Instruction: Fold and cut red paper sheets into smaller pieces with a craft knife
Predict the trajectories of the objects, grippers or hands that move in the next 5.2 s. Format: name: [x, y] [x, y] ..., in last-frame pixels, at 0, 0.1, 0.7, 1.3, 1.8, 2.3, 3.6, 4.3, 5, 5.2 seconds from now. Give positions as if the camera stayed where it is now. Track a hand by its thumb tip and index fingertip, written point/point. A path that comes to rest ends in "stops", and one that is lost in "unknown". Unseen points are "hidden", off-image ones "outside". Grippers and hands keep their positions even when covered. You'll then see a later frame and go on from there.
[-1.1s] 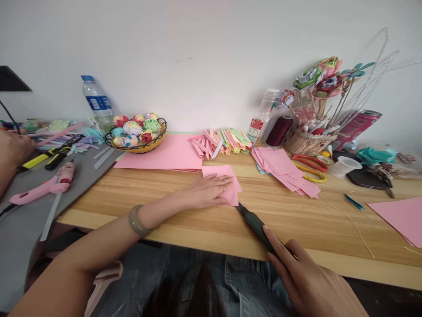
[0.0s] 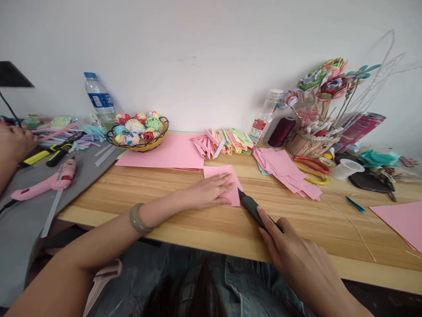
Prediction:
dark green craft knife: [256, 212] [255, 211] [252, 196] [259, 171] stops
small pink paper piece: [228, 191] [228, 191] [228, 191] [230, 197] [257, 164] [290, 157] stops
small pink paper piece: [222, 176] [222, 176] [222, 176] [222, 176] [225, 180] [225, 181] [242, 191] [242, 188] [245, 183] [245, 183]
right hand: [266, 230]/[260, 209] [266, 229]/[260, 208] [259, 211]/[254, 192] [241, 207]/[237, 196] [275, 169]/[268, 164] [321, 169]/[310, 160] [251, 192]/[254, 198] [251, 188]/[252, 176] [258, 180]/[259, 188] [258, 181]/[259, 187]

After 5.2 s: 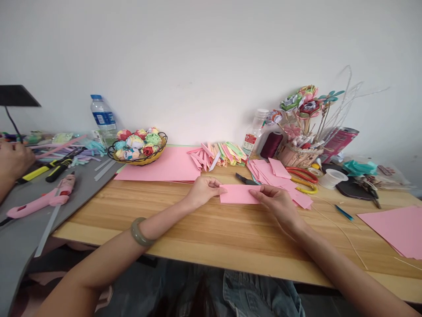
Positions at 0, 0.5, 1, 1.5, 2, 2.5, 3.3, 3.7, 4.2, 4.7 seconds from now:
small pink paper piece: [239, 194] [241, 194] [242, 193] [242, 194] [242, 194] [240, 198] [232, 203] [224, 196] stops
left hand: [232, 192]/[223, 190] [231, 192]/[226, 192] [230, 192]/[226, 192] [230, 193]/[226, 191] [229, 192]/[226, 192] [226, 197]/[225, 197] [215, 209]/[220, 202] [213, 203]/[221, 203] [219, 199]/[220, 203] [221, 211]/[222, 209]
right hand: [250, 192]/[252, 198] [254, 189]/[254, 193] [254, 188]/[253, 192] [253, 188]/[252, 192] [253, 188]/[251, 192] [251, 190]/[248, 194] [236, 192]/[237, 196] [226, 183]/[223, 181] [226, 184]/[222, 185] [225, 185]/[222, 186]

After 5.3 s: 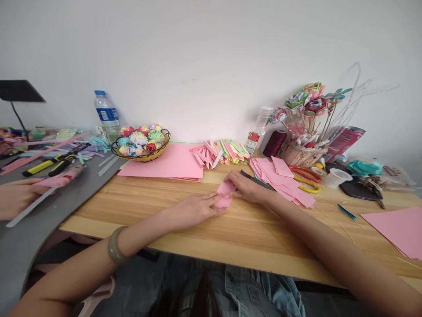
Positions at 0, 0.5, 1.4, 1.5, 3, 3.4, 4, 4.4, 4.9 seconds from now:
dark green craft knife: [265, 185] [265, 185] [269, 184] [270, 187] [251, 230] [251, 231] [253, 228] [248, 215] [242, 201]
left hand: [214, 212]/[230, 209] [210, 210]/[227, 210] [229, 203]/[236, 190] [229, 203]/[236, 190] [231, 204]/[232, 185] stops
right hand: [225, 196]/[226, 185] [228, 180]/[227, 180] [262, 187]/[263, 181] [265, 190]/[265, 182] [252, 235]/[243, 215] [253, 235]/[243, 216] [256, 230]/[247, 212] [252, 217]/[244, 202] [248, 202]/[240, 190]

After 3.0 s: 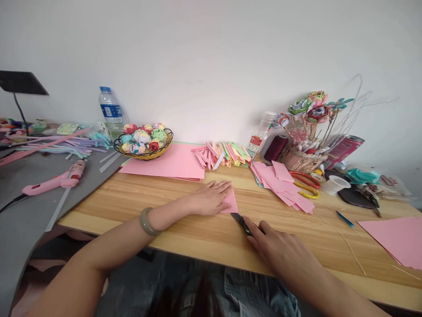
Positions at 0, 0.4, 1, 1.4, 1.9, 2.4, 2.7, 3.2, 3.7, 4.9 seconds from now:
dark green craft knife: [252, 232] [252, 233] [253, 231] [248, 218] [243, 204] [250, 183] [261, 185] stops
small pink paper piece: [229, 200] [229, 200] [229, 200] [229, 200] [229, 200] [229, 200] [228, 197] [227, 185] [283, 174] [282, 174]
right hand: [252, 237]/[243, 217] [253, 237]/[243, 219] [256, 233]/[247, 215] [251, 220]/[244, 205] [248, 205]/[240, 193] [246, 183]/[244, 174] [239, 187]/[237, 179] [230, 189]/[236, 170] [291, 167]/[290, 161] [231, 186]/[225, 184]

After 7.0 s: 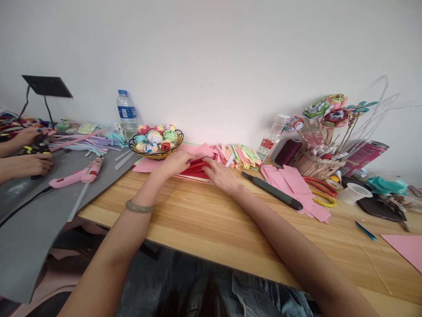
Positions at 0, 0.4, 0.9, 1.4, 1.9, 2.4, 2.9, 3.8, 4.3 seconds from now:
right hand: [207, 171]/[202, 171] [210, 171]/[204, 173] [205, 168]/[203, 169] [204, 169]/[204, 173] [206, 168]/[205, 169] [206, 178]/[203, 171] [211, 171]/[207, 176] [204, 170]/[203, 170] [198, 177]/[200, 167]

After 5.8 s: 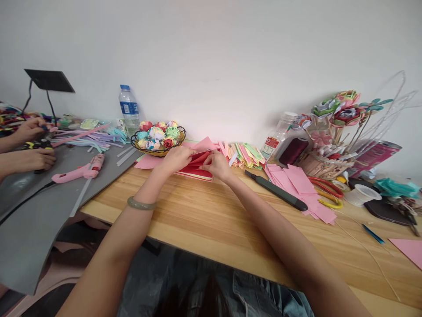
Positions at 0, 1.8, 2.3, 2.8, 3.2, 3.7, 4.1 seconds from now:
stack of large pink sheets: [182, 150] hidden [197, 161] stops
red paper sheet: [197, 160] [211, 128] [255, 214] [254, 247] [259, 237] [225, 139] [209, 136]
red paper sheet: [197, 165] [218, 138] [252, 227] [259, 258] [265, 248] [266, 204] [262, 204]
right hand: [202, 166]/[203, 167] [256, 93]/[243, 94] unknown

